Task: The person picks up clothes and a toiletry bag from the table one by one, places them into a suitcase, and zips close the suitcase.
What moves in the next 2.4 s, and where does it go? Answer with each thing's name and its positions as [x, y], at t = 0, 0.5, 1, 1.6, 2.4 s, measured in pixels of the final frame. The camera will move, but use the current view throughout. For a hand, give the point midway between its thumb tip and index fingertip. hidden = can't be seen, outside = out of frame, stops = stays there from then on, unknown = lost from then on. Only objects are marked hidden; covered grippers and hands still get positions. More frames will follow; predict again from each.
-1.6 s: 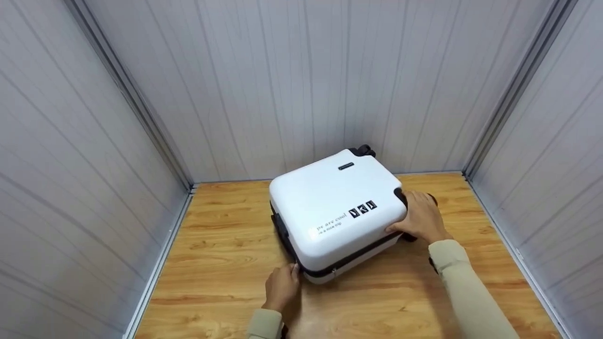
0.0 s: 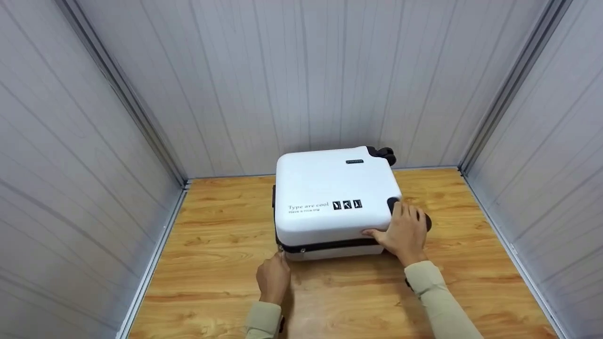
left hand: [281, 256] [295, 262] stops

